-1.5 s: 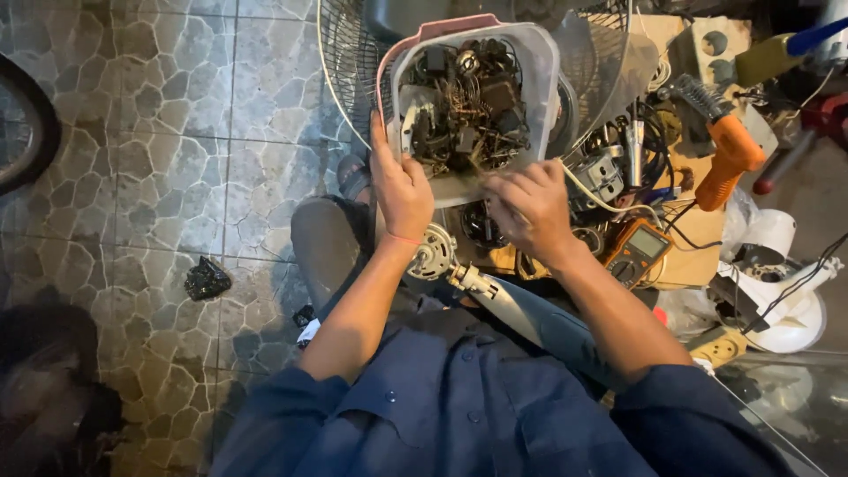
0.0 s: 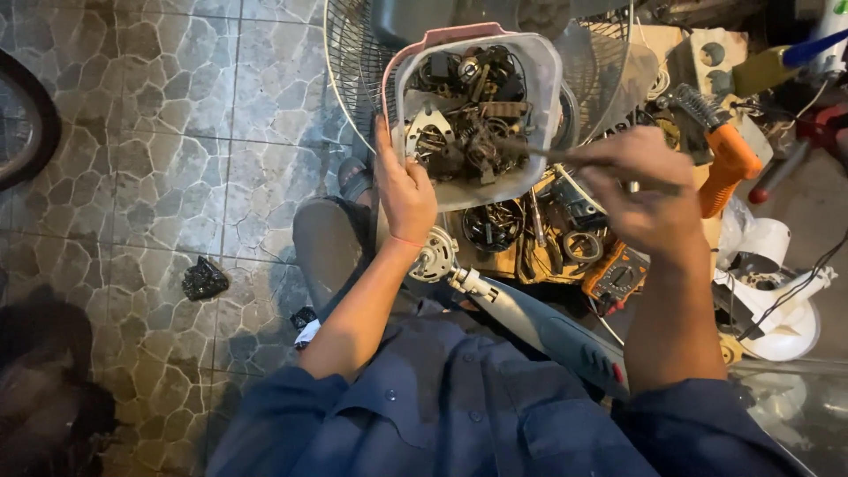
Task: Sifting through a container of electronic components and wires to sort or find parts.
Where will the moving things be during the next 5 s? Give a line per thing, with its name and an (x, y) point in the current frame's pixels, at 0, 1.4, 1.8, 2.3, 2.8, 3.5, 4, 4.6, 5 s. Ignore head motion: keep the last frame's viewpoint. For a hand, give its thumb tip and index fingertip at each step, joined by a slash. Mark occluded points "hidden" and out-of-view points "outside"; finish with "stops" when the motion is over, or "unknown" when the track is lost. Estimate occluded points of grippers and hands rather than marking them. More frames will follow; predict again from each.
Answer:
long flat metal strip: (583, 163) (477, 181) stops
small clear plastic bag: hidden (425, 119) (470, 131) (464, 102) (503, 86) stops
left hand: (409, 166)/(379, 121) (440, 164)/(385, 121) (431, 159)/(382, 121) (430, 158)/(384, 119) (427, 161)/(384, 120) stops
right hand: (581, 178)/(572, 160) (448, 116)/(443, 112) (515, 154)/(515, 150) (491, 102)/(489, 85) (453, 139)/(445, 139) (437, 125)/(426, 121) (464, 139)/(465, 139) (459, 128)/(440, 124) (455, 137)/(456, 138)

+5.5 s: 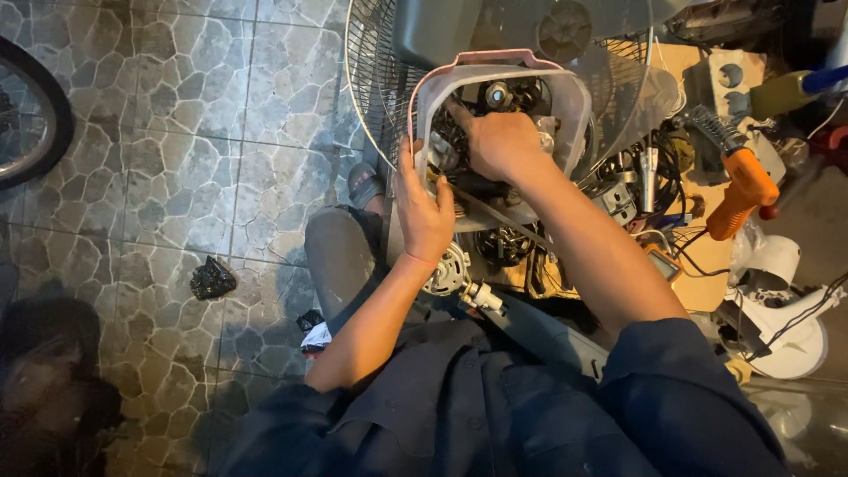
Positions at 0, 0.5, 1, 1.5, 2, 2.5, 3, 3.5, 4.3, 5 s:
right hand: (480, 140)/(456, 104) (468, 152)/(480, 162) (473, 143)/(463, 115) (466, 159)/(438, 158) (472, 141)/(456, 92) (477, 142)/(481, 136) (463, 147)/(446, 137) (477, 142)/(479, 75) (467, 151)/(467, 104) (493, 128)/(513, 79)

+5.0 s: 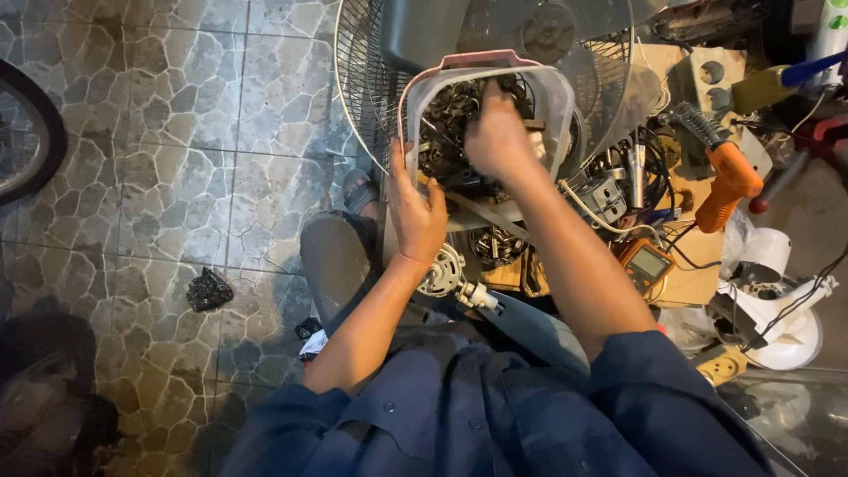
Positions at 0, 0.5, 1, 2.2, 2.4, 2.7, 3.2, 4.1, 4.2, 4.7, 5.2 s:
right hand: (481, 131)/(499, 83) (463, 161)/(446, 145) (480, 124)/(499, 80) (472, 125)/(459, 110) (464, 133)/(458, 110) (457, 126)/(464, 123) (542, 141)/(542, 133) (497, 114)/(505, 93) (470, 126)/(472, 131) (475, 114)/(480, 105) (465, 159)/(449, 135)

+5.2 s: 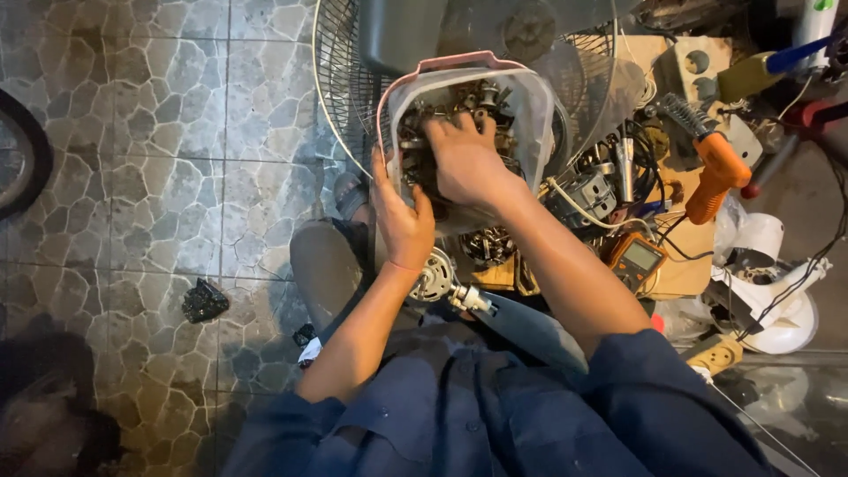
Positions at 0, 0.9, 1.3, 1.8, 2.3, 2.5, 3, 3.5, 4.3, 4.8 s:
right hand: (453, 162)/(436, 138) (469, 108)/(467, 105) (475, 119)/(487, 81) (451, 127)/(456, 122) (427, 167)/(408, 150) (436, 154)/(420, 143) (491, 145)/(464, 97) (483, 120)/(459, 103) (479, 175)/(488, 146) (467, 170)/(439, 148)

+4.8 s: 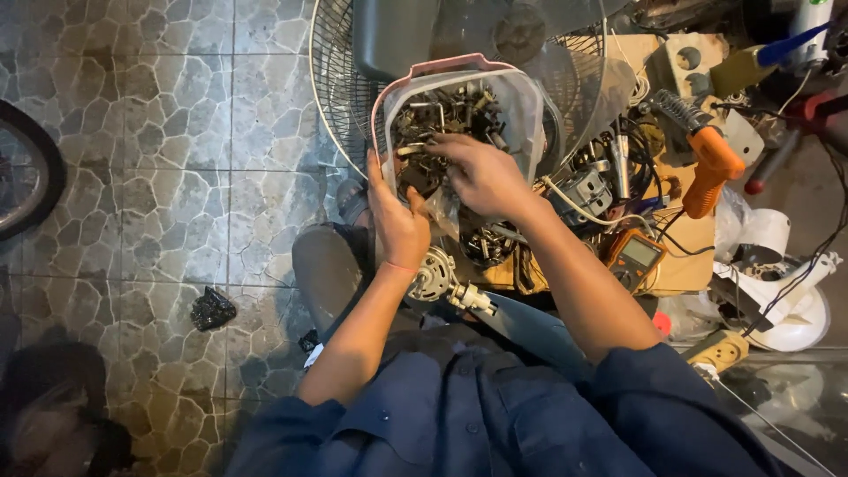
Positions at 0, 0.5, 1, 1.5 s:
right hand: (457, 170)/(430, 149) (442, 151)/(456, 114) (461, 157)/(447, 154) (450, 156)/(446, 135)

